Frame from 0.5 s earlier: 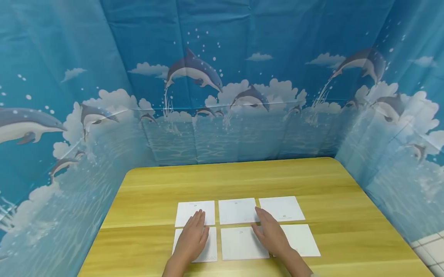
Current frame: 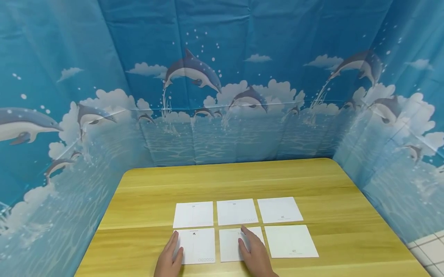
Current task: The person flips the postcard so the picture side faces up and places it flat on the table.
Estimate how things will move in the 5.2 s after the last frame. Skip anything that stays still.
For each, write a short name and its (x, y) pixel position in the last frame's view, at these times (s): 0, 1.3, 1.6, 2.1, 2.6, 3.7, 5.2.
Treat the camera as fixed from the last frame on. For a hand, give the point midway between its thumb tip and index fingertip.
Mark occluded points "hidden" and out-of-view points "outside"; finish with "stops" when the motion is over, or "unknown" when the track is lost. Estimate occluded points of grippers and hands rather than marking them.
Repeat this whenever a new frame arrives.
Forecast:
left hand: (187, 239) (175, 245) (177, 245) (177, 243) (176, 242) (178, 241) (173, 256)
right hand: (247, 233) (218, 239) (218, 240) (219, 240) (219, 240) (222, 238) (219, 246)

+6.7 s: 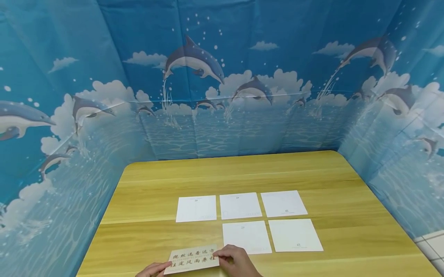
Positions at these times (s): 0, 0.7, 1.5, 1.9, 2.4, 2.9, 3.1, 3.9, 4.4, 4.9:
cream postcard with red calligraphy: (193, 259) (193, 255) (192, 245) stops
left hand: (177, 267) (176, 262) (178, 253) stops
right hand: (222, 258) (221, 252) (217, 246) stops

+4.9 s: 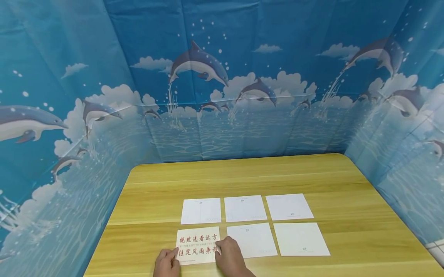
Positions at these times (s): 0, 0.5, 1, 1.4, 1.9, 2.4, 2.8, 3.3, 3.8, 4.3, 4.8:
left hand: (182, 254) (192, 251) (220, 245) (231, 243) (234, 243) (236, 242) (235, 242) (237, 242) (235, 240) stops
right hand: (223, 249) (234, 243) (259, 238) (275, 235) (278, 237) (278, 237) (278, 236) stops

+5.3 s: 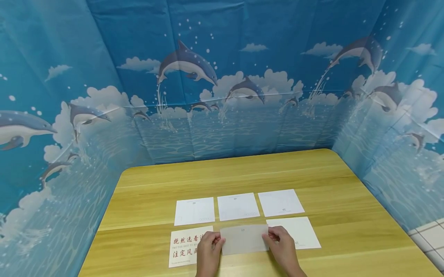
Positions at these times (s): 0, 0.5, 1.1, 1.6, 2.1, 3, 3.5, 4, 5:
white postcard with blue stripes: (245, 239) (244, 241) (244, 246) (245, 252) (246, 257) (248, 263) (246, 262) (244, 256) (241, 243)
left hand: (231, 238) (229, 241) (229, 247) (230, 255) (231, 260) (231, 267) (230, 266) (229, 260) (229, 249)
right hand: (271, 234) (273, 236) (276, 245) (275, 252) (276, 257) (280, 263) (277, 262) (272, 258) (266, 246)

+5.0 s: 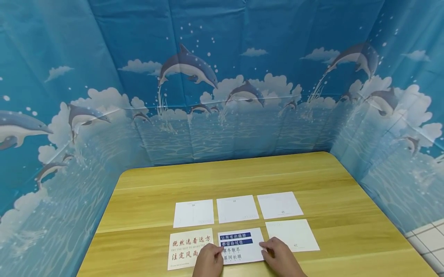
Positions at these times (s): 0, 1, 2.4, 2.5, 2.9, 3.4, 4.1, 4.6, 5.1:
left hand: (229, 252) (230, 249) (232, 249) (232, 249) (232, 249) (251, 242) (270, 239) (277, 235) (275, 243)
right hand: (267, 249) (267, 246) (267, 247) (267, 247) (268, 247) (281, 239) (332, 234) (333, 231) (324, 230)

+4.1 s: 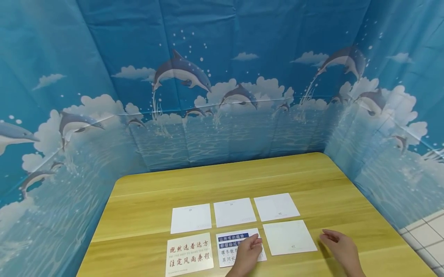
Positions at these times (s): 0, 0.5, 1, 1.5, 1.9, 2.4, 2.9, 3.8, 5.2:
pale greenish-white postcard: (289, 237) (289, 237) (289, 237) (289, 237) (289, 237) (290, 237) (291, 237) (295, 236) (300, 242)
left hand: (267, 240) (274, 236) (272, 244) (275, 236) (273, 235) (275, 238) (276, 237) (280, 235) (284, 241)
right hand: (328, 233) (329, 229) (320, 229) (317, 230) (317, 231) (317, 230) (318, 232) (321, 229) (329, 235)

